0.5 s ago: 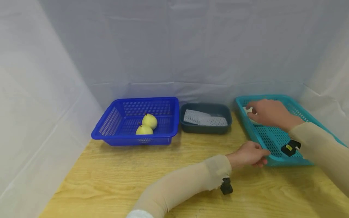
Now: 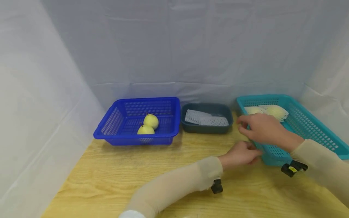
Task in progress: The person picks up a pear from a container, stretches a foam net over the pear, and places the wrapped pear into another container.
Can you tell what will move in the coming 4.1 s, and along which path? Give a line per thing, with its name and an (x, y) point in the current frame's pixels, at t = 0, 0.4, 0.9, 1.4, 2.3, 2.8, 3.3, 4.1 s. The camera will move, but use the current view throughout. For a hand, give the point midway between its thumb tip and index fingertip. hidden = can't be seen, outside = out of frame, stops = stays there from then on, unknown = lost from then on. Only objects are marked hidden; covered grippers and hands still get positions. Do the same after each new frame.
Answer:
left hand: (251, 154) (236, 158) (203, 160) (163, 144) (104, 126) (98, 130) (100, 132) (96, 132)
right hand: (230, 126) (224, 136) (218, 145) (214, 149) (211, 150) (207, 146) (188, 134) (159, 111)

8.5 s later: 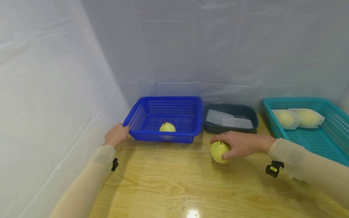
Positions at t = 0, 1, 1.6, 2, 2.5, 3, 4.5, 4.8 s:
yellow pear: (220, 152) (222, 159) stops
white foam net sleeve: (237, 123) (237, 123) (237, 123) (237, 123) (237, 123) (239, 123) (233, 114) (230, 120)
left hand: (123, 128) (148, 114) (191, 140) (202, 153) (204, 156) (205, 158) (202, 153) (201, 143)
right hand: (210, 148) (212, 154) (217, 153) (226, 144) (226, 122) (228, 116) (232, 108) (228, 114)

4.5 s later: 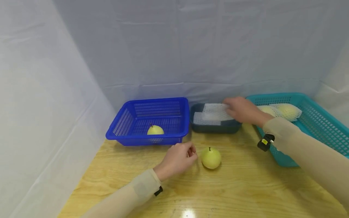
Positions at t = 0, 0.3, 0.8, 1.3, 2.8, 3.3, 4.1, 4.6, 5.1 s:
white foam net sleeve: (217, 112) (214, 119) (206, 141) (211, 144) (214, 146) (213, 149) (213, 156) stops
left hand: (191, 153) (189, 143) (201, 131) (203, 140) (194, 142) (194, 147) (194, 150) (193, 152) (198, 151)
right hand: (217, 107) (214, 113) (205, 130) (204, 130) (214, 132) (216, 138) (215, 150) (214, 152) (212, 152)

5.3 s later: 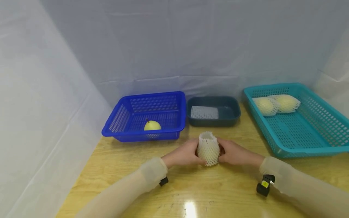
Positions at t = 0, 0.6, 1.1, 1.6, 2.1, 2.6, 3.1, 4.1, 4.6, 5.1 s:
yellow pear: (208, 151) (207, 143) (206, 138) (207, 139) (206, 136) (205, 137) (206, 139) (208, 136) (206, 137) (206, 141)
white foam net sleeve: (208, 149) (206, 141) (204, 136) (206, 137) (205, 133) (205, 135) (205, 137) (208, 134) (206, 135) (205, 139)
left hand: (201, 151) (202, 143) (200, 135) (199, 137) (200, 135) (200, 134) (199, 137) (198, 133) (199, 133) (196, 136)
right hand: (209, 151) (204, 141) (206, 136) (204, 134) (203, 134) (206, 137) (206, 131) (205, 133) stops

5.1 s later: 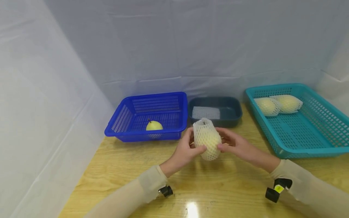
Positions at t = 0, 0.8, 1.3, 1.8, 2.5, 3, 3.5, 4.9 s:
left hand: (198, 136) (203, 136) (203, 137) (199, 136) (201, 135) (200, 139) (200, 141) (206, 140)

